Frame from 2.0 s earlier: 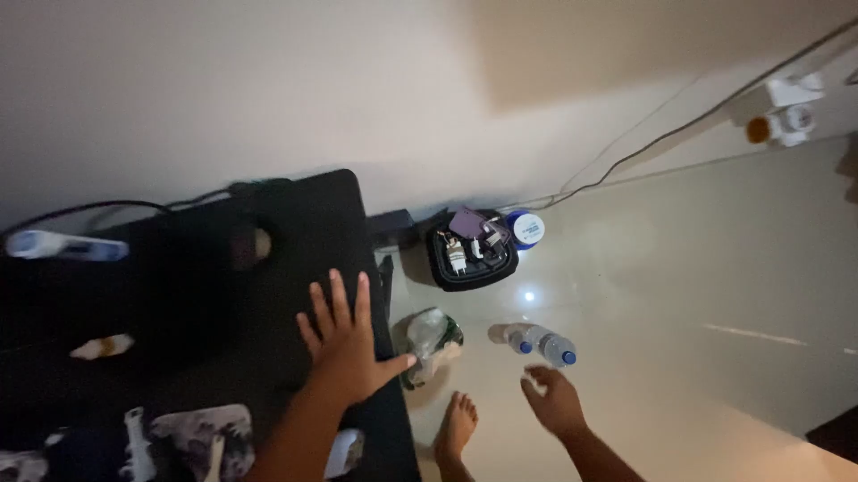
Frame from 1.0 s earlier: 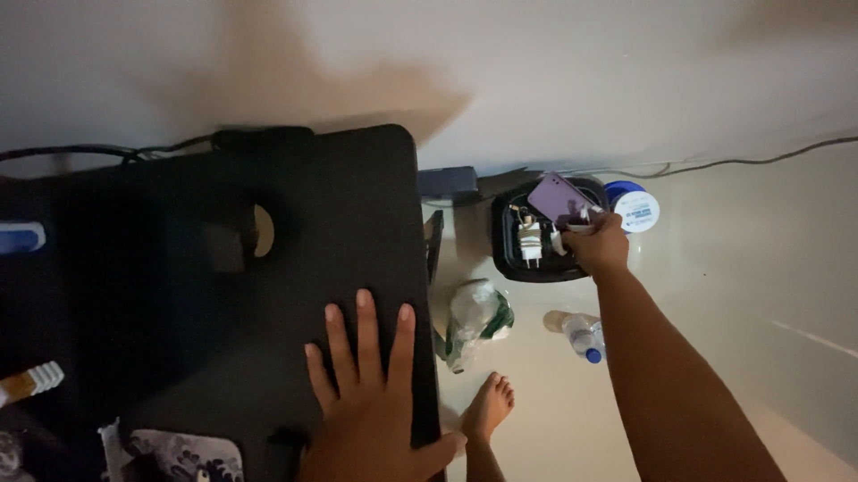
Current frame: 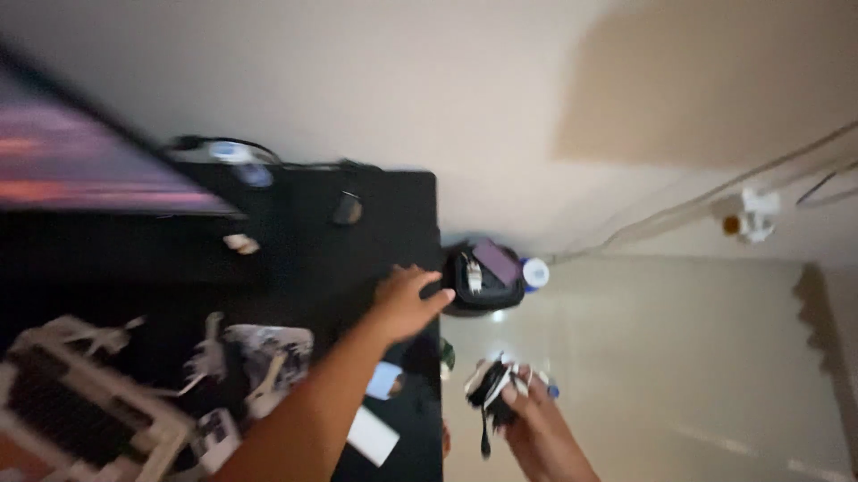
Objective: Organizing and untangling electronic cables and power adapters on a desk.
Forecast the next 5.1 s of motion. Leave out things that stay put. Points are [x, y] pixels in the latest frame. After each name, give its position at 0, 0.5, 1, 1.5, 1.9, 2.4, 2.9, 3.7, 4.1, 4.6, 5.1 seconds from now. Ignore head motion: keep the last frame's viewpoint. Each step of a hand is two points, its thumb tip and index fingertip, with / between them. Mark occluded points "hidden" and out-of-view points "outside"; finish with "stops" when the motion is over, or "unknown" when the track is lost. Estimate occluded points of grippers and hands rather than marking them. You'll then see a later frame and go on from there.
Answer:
left hand: [451, 293]/[440, 277] outside outside outside outside outside outside outside outside outside outside
right hand: [501, 379]/[494, 363] outside outside outside outside outside outside outside outside outside outside

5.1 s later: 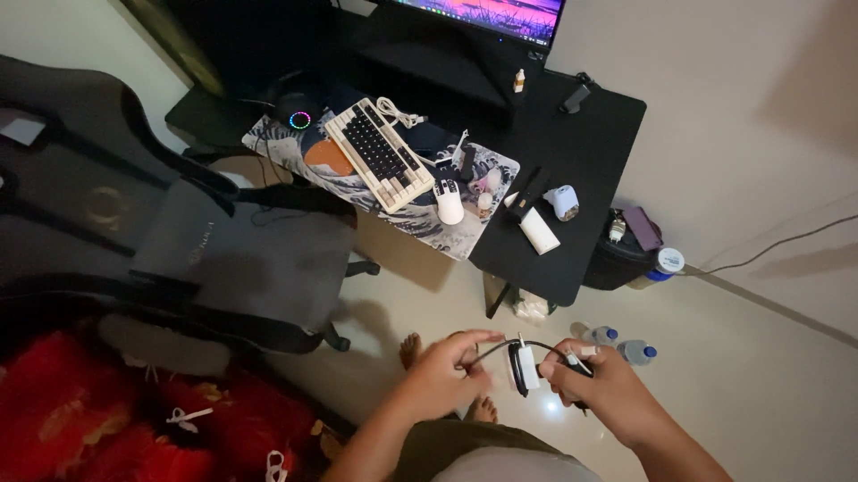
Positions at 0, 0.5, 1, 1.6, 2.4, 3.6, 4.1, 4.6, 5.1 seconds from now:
white charger with black cable: [526, 367] [523, 373] [517, 388] [519, 383] [511, 345] [687, 215] [526, 110] [518, 138] [517, 158]
black charger with white cable: [579, 360] [581, 368] [572, 379] [579, 372] [567, 361] hidden hidden hidden hidden
left hand: [482, 377]/[503, 337] [500, 421]/[511, 338] [455, 330]/[447, 292] [469, 337]/[468, 301] [509, 357]/[514, 352] [253, 265]/[256, 277] [150, 14]/[153, 8] outside [248, 9]/outside
right hand: [542, 361]/[551, 382] [544, 369]/[553, 387] [534, 384]/[544, 400] [540, 375]/[544, 392] [528, 358]/[527, 352] [740, 189]/[741, 182] [543, 113]/[540, 131] [525, 158]/[536, 173] [555, 168]/[552, 175]

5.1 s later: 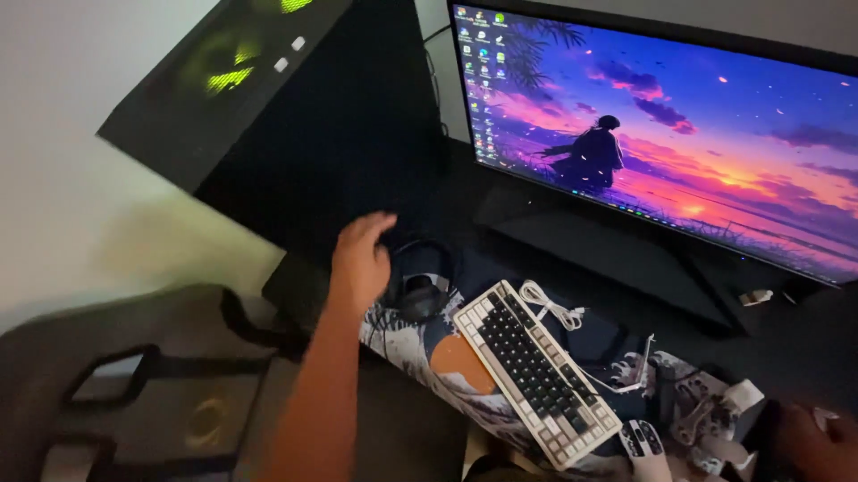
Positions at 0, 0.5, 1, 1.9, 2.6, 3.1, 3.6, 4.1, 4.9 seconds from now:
black charger with white cable: hidden [580, 398] [592, 424] outside outside outside outside outside [743, 404]
left hand: [378, 249]/[392, 218] [535, 368]/[555, 353] [552, 403]/[560, 389] outside outside outside outside [339, 462]/[365, 463] [391, 253]/[397, 238]
right hand: [790, 402]/[784, 408] [556, 410]/[561, 369] [564, 432]/[577, 372] outside outside outside outside outside [709, 413]/[724, 418]

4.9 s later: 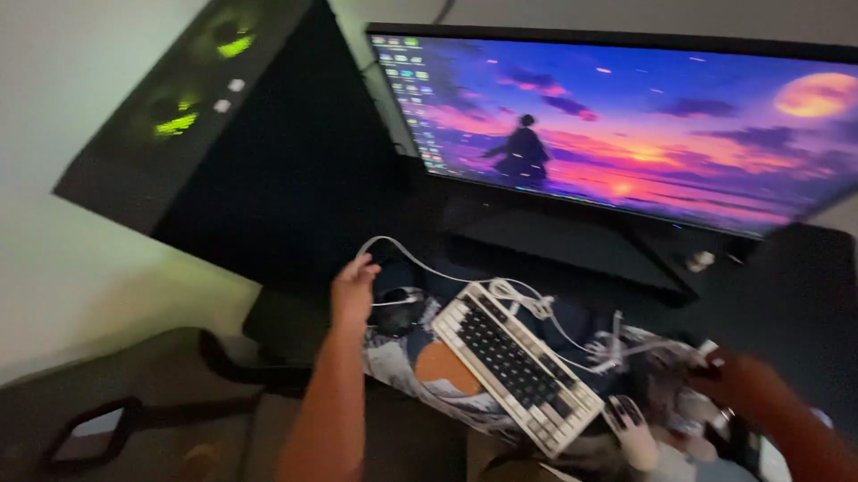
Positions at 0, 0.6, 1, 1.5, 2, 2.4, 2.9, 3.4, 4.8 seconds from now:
black charger with white cable: [711, 363] [709, 384] stops
white charger with gold cable: hidden hidden hidden [792, 353] [792, 353] [792, 353] [805, 359] outside outside
left hand: [367, 270]/[371, 256] [477, 298]/[475, 276] [694, 343]/[708, 342] outside outside/[850, 325] [850, 448]/[849, 325] [856, 435]/[851, 325] outside outside
right hand: [689, 380]/[704, 383] [733, 387]/[740, 372] outside outside outside [781, 385]/[774, 394] [826, 374]/[811, 378] outside outside

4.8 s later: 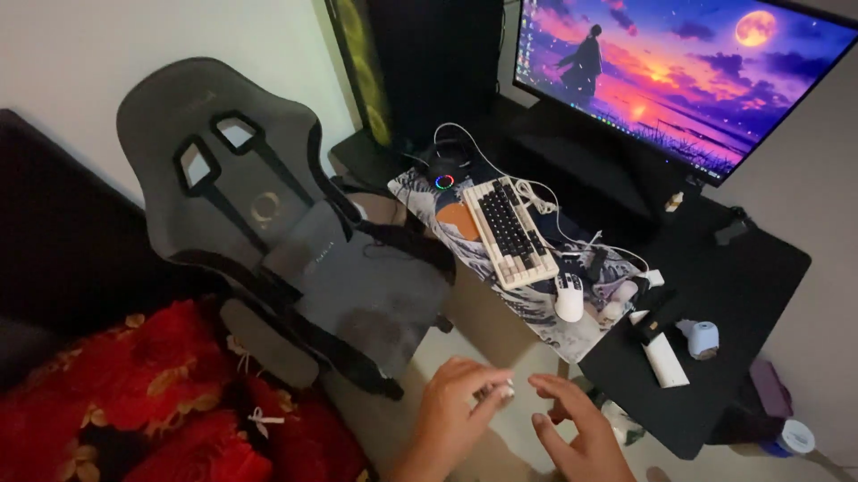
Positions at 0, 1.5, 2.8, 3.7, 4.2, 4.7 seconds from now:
white charger with gold cable: [499, 390] [527, 430] [683, 387] [811, 352] [678, 396] [723, 383]
left hand: [509, 392]/[513, 375] [523, 467]/[526, 415] outside/[395, 469] [460, 415]/[443, 430] [389, 447]/[392, 453] [361, 365]/[368, 361]
right hand: [537, 409]/[528, 379] [528, 440]/[537, 432] [703, 427]/[711, 398] [773, 347]/[810, 345] [476, 319]/[479, 297] [544, 437]/[549, 422]

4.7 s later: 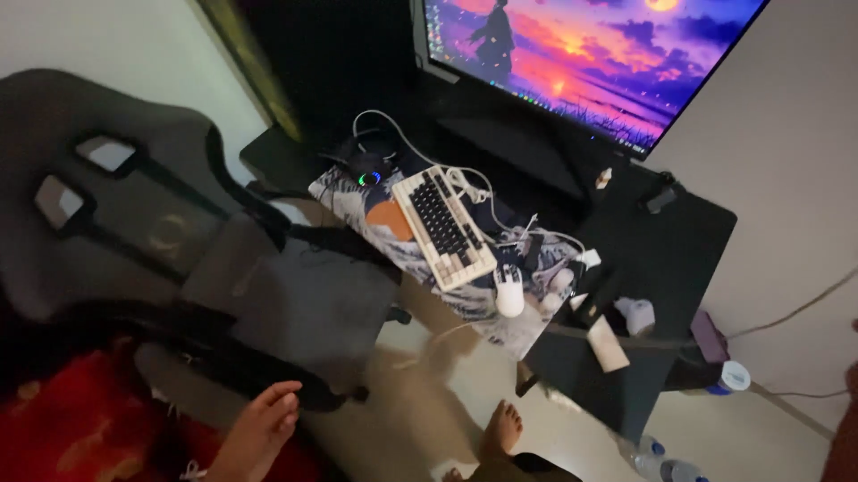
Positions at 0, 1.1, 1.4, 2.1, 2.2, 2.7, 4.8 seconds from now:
white charger with gold cable: [657, 344] [655, 206] [747, 210] [574, 174] [555, 185] [553, 230] [564, 250]
left hand: [291, 394]/[301, 386] [356, 243]/[356, 255] [324, 189]/[325, 196] [319, 62]/[321, 58] [331, 48]/[335, 45] [357, 96]/[362, 95] unknown

